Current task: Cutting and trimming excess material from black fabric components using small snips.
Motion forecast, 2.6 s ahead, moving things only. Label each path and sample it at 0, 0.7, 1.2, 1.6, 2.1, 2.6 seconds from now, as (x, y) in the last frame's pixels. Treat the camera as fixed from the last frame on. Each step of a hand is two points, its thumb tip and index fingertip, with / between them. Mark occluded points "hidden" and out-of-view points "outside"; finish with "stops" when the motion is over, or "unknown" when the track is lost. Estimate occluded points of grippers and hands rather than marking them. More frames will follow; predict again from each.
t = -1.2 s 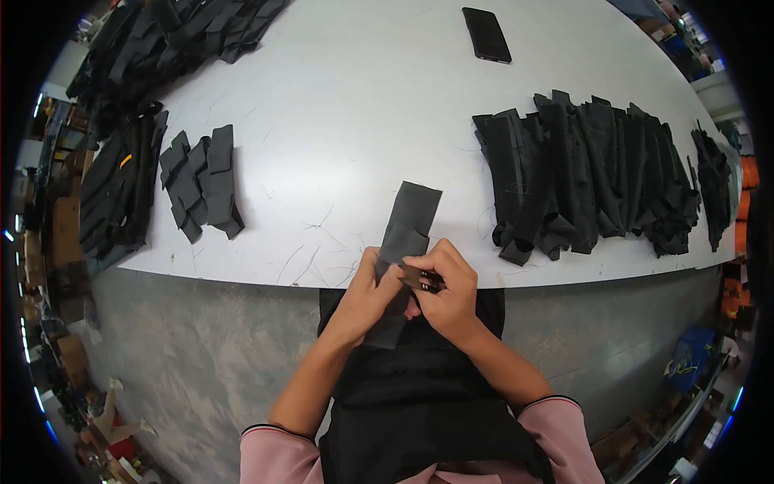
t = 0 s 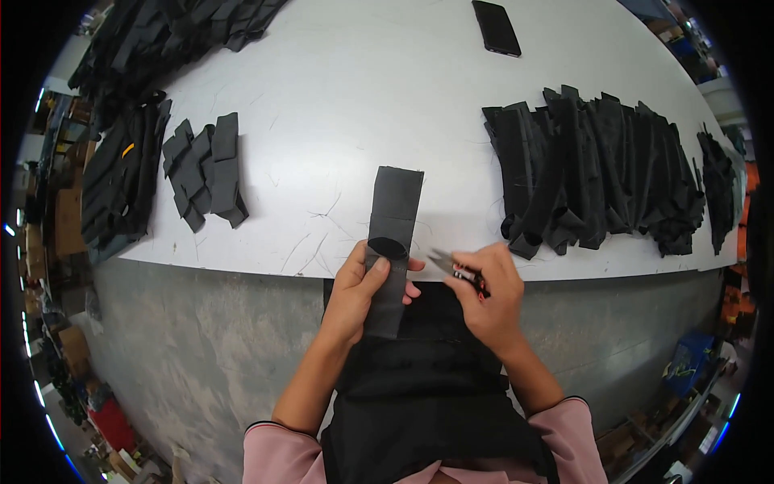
black fabric strip with loop: (391, 250) (400, 256) (411, 260) (412, 262) (413, 264) (403, 259)
small black thread snips: (460, 272) (450, 244) (436, 248) stops
left hand: (386, 254)/(397, 247) (398, 262)/(409, 253) (404, 270)/(397, 236) unknown
right hand: (446, 276)/(453, 261) (450, 246)/(453, 232) (437, 252)/(438, 230) (435, 258)/(430, 233) (437, 254)/(431, 233) (432, 251)/(430, 237)

